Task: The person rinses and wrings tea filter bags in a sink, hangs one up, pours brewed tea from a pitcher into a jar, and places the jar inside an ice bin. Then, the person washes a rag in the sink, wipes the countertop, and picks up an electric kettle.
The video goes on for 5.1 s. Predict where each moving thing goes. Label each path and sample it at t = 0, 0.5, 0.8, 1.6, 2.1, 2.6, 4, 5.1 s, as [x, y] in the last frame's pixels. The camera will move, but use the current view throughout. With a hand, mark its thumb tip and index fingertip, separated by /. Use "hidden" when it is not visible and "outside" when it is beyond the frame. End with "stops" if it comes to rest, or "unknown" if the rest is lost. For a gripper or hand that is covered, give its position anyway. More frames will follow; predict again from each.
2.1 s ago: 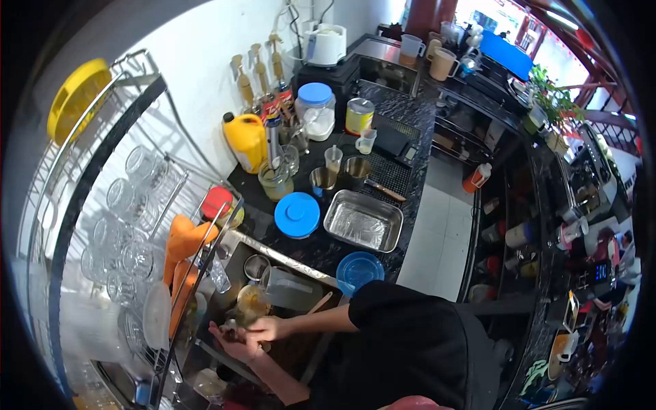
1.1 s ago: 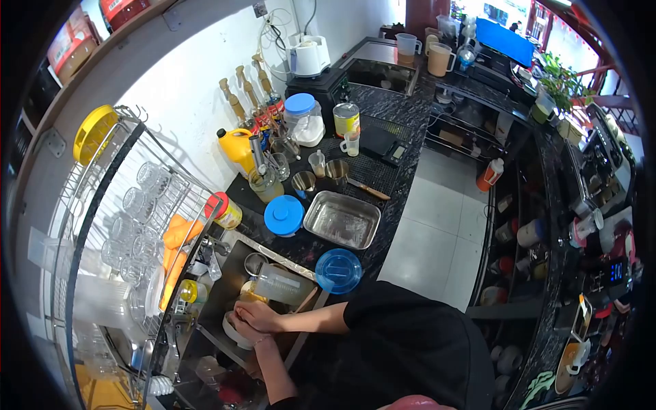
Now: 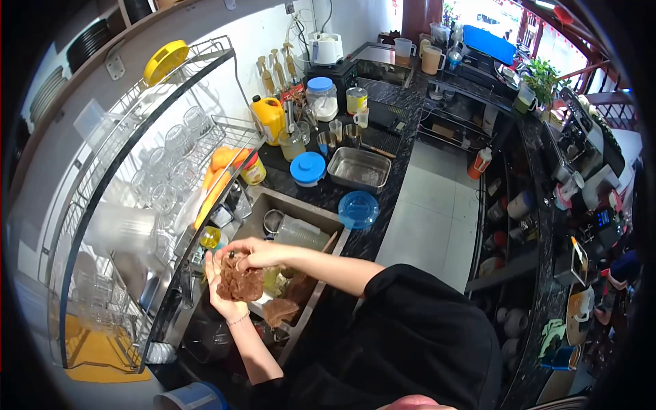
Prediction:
brown cloth tea filter bag: [240, 279] [231, 267] [265, 238] [271, 254] [299, 216] [303, 244] [293, 243] [201, 273]
left hand: [213, 278]/[209, 253] [192, 254]/[191, 225] [200, 223]/[190, 201] [202, 177]/[206, 160] [136, 180]/[143, 185] [113, 148]/[124, 152] [127, 219]/[122, 210] [155, 249]/[154, 243]
right hand: [241, 265]/[224, 258] [231, 224]/[213, 220] [210, 186]/[196, 179] [225, 210]/[218, 210] [227, 202]/[222, 202] [227, 221]/[216, 217] [245, 205]/[237, 212] [153, 216]/[147, 220]

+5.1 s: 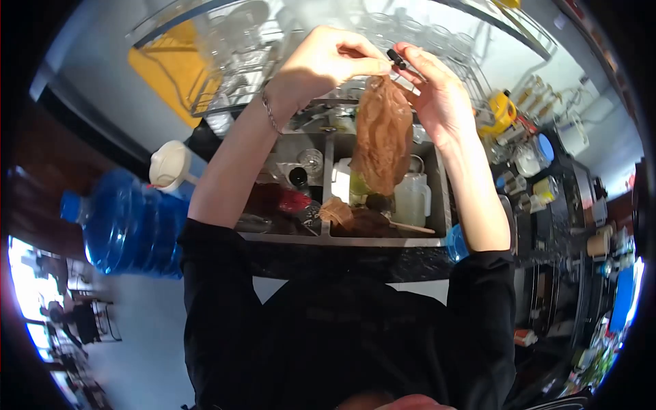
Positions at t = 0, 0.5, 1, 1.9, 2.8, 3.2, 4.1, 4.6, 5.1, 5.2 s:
brown cloth tea filter bag: [383, 133] hidden hidden [169, 62] [170, 44] hidden hidden hidden hidden hidden
brown cloth tea filter bag: [348, 216] [348, 216] [348, 216] [348, 216] [348, 216] [348, 216] [364, 216] [399, 166] [390, 156] [387, 155]

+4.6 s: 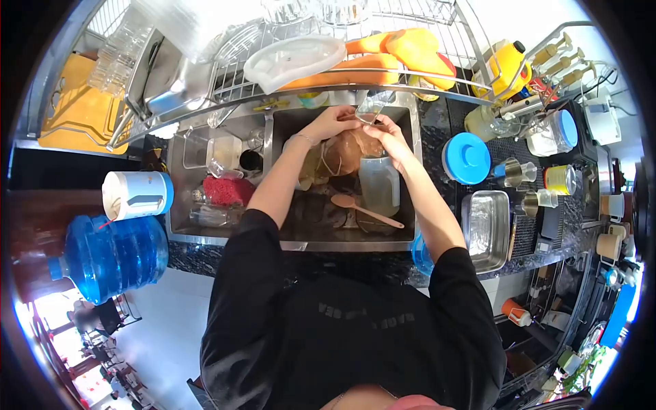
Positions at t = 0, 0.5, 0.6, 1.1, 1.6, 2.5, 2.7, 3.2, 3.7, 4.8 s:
brown cloth tea filter bag: [351, 150] [339, 137] [337, 135] [341, 135] [335, 127] [364, 138] [361, 139] [355, 128] [357, 142] [365, 131]
left hand: [356, 123]/[361, 118] [339, 99]/[335, 91] [330, 94]/[322, 82] [330, 110]/[325, 100] [301, 89]/[294, 77] [372, 117]/[376, 113] [360, 110]/[363, 109] [341, 110]/[342, 106] [367, 118]/[368, 122] [347, 115]/[347, 112]
right hand: [374, 128]/[370, 121] [362, 130]/[357, 127] [363, 128]/[359, 125] [384, 121]/[383, 115] [363, 130]/[360, 121] [385, 129]/[380, 112] [378, 125]/[374, 117] [388, 108]/[387, 110] [381, 119]/[378, 114] [397, 112]/[398, 112]

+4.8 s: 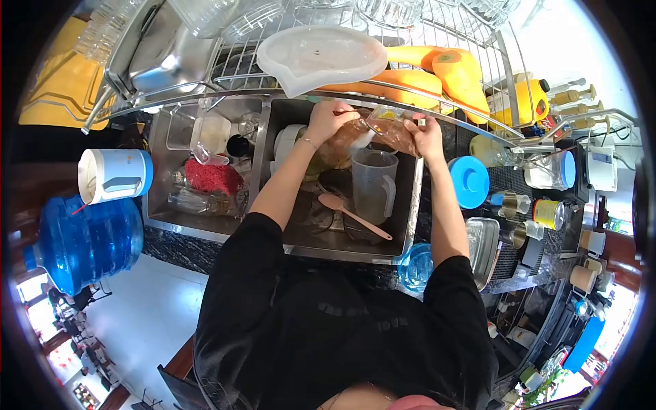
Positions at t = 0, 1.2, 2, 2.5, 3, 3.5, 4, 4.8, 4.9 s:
brown cloth tea filter bag: [369, 136] [402, 134] [376, 138] [400, 141] [381, 142] [379, 144] [383, 139] [380, 146] [375, 148]
left hand: [356, 117]/[355, 114] [371, 138]/[371, 131] [346, 128]/[348, 125] [359, 113]/[363, 105] [356, 120]/[357, 114] [363, 105]/[374, 99] [349, 135]/[349, 115] [361, 126]/[368, 116] [370, 122]/[377, 116]
right hand: [408, 124]/[407, 122] [426, 109]/[419, 105] [417, 119]/[415, 116] [425, 116]/[419, 114] [408, 131]/[408, 125] [390, 124]/[388, 116] [408, 115]/[406, 107] [384, 138]/[383, 135] [380, 145]/[379, 138]

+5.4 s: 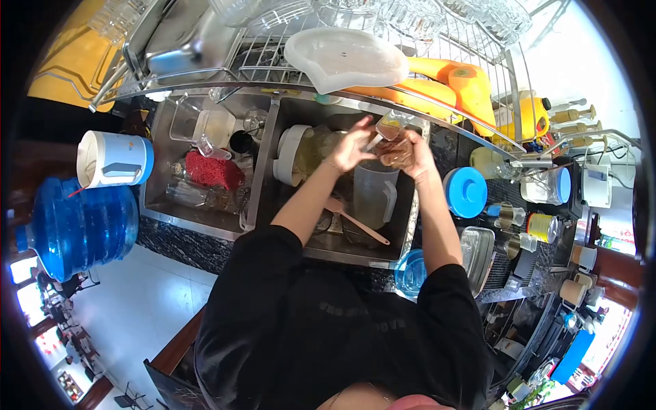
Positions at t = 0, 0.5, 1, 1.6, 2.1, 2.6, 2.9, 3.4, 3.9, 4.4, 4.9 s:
brown cloth tea filter bag: [394, 150] [361, 143] [337, 158] [342, 193] [357, 194] [356, 184] [346, 199] [344, 180] [318, 196] [248, 204] [189, 264]
left hand: [367, 135]/[373, 128] [355, 123]/[364, 122] [323, 153]/[333, 146] [315, 187]/[315, 175] [343, 176]/[362, 163] [346, 171]/[353, 166] [341, 171]/[350, 185] [341, 174]/[350, 171] [310, 179]/[312, 192] [245, 168]/[260, 177] [239, 168]/[243, 134]
right hand: [400, 134]/[391, 131] [409, 134]/[414, 122] [354, 170]/[367, 141] [359, 185]/[362, 178] [372, 175]/[365, 173] [372, 169]/[363, 158] [348, 186]/[341, 179] [345, 186]/[350, 174] [309, 204]/[321, 198] [294, 210]/[287, 212] [216, 121]/[229, 161]

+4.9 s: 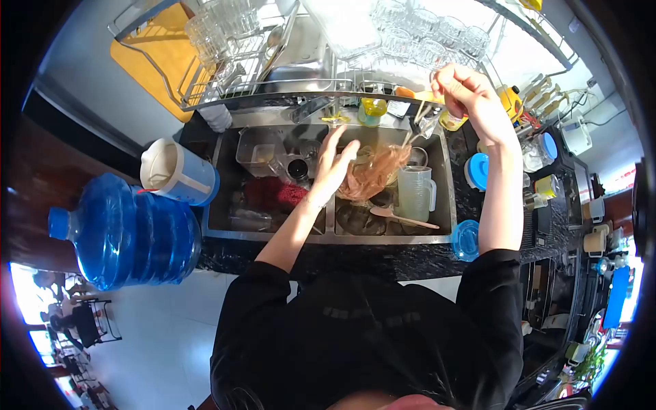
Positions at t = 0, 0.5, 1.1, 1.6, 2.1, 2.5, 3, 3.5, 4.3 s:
brown cloth tea filter bag: [373, 172] [399, 171] [391, 180] [407, 188] [368, 184] [256, 182] [141, 85] [105, 50] [156, 1]
left hand: [357, 147]/[349, 130] [400, 157]/[402, 144] [459, 80]/[464, 81] [441, 130]/[444, 136] [402, 114]/[410, 116] [273, 106]/[286, 94] unknown
right hand: [443, 74]/[439, 87] [522, 33]/[507, 33] [497, 17]/[489, 21] [565, 19]/[559, 19] unknown

